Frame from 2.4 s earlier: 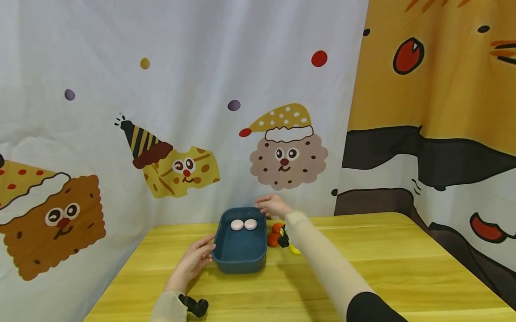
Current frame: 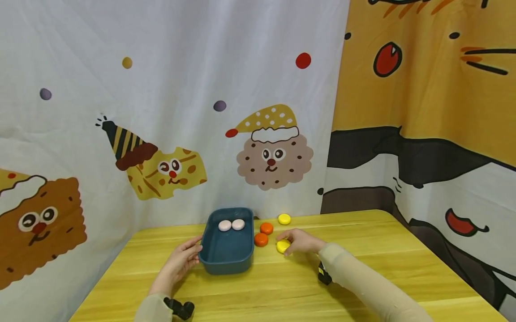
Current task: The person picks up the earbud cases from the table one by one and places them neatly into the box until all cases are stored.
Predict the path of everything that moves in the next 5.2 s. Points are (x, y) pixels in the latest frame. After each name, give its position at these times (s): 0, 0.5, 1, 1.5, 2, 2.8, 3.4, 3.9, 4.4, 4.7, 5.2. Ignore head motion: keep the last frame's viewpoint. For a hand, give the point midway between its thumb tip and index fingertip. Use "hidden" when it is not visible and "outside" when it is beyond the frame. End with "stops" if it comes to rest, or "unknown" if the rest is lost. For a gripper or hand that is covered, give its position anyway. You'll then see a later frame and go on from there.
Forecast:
yellow round earbud case: (284, 246) (284, 246) (283, 245) (283, 241) (282, 238) (278, 228) (273, 221) (268, 219) (263, 217) (259, 216) (254, 214)
right hand: (281, 249) (281, 250) (281, 248) (281, 244) (280, 240) (277, 230) (270, 223) (266, 221) (261, 219) (257, 218) (252, 217)

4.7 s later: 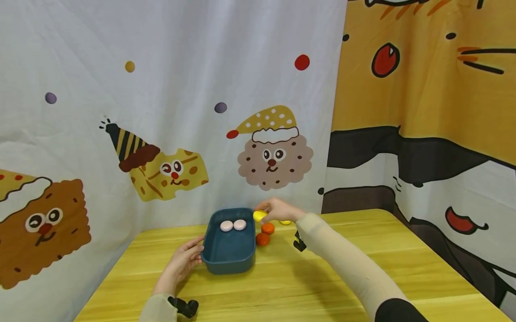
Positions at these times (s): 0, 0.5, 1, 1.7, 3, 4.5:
yellow round earbud case: (260, 216) (255, 214) (250, 214) (242, 213) (232, 213) (225, 215)
right hand: (258, 218) (253, 216) (248, 217) (240, 216) (230, 215) (223, 217)

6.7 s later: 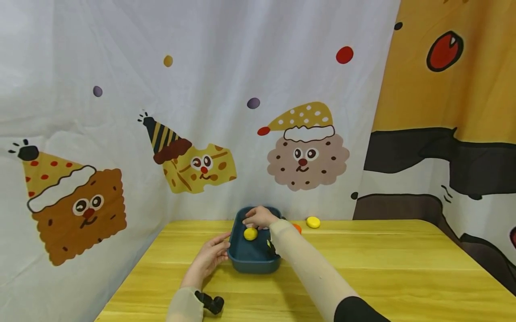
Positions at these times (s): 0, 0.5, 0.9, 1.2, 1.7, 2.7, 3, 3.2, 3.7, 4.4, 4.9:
right hand: (245, 220) (254, 208) (274, 203) (299, 202) (320, 212) (316, 219) (314, 221) (313, 221) (312, 223) (307, 225) (305, 229)

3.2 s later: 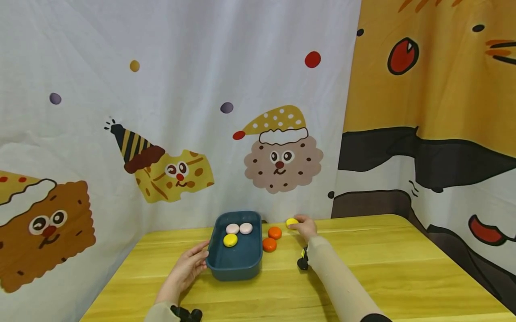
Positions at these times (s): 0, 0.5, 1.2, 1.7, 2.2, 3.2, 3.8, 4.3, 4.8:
right hand: (293, 222) (292, 224) (287, 227) (285, 230) (287, 231) (293, 226) (289, 229) (288, 231) (282, 227)

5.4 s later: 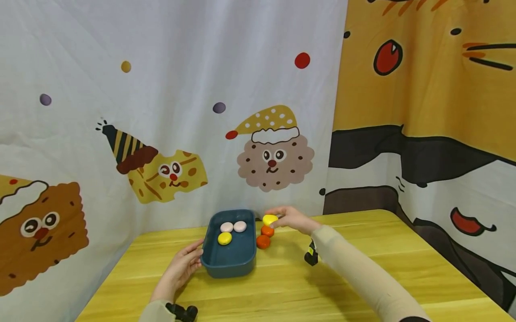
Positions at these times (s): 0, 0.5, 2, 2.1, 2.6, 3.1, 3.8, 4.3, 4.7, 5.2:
yellow round earbud case: (270, 220) (265, 220) (248, 218) (248, 217) (246, 218) (243, 221) (241, 222) (239, 223) (235, 233) (238, 236)
right hand: (268, 221) (262, 221) (245, 219) (244, 218) (242, 220) (241, 222) stops

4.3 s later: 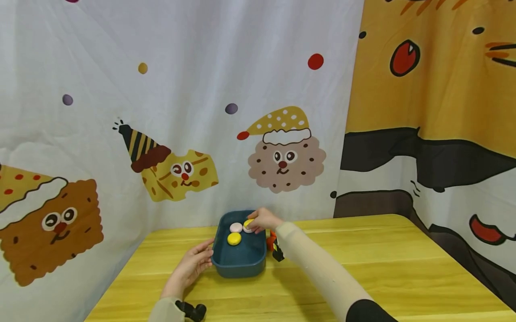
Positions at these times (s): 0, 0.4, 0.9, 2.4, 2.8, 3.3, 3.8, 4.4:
yellow round earbud case: (249, 224) (244, 233) (247, 237) stops
right hand: (247, 223) (248, 224) (247, 224) (286, 225) (287, 229) (282, 232) stops

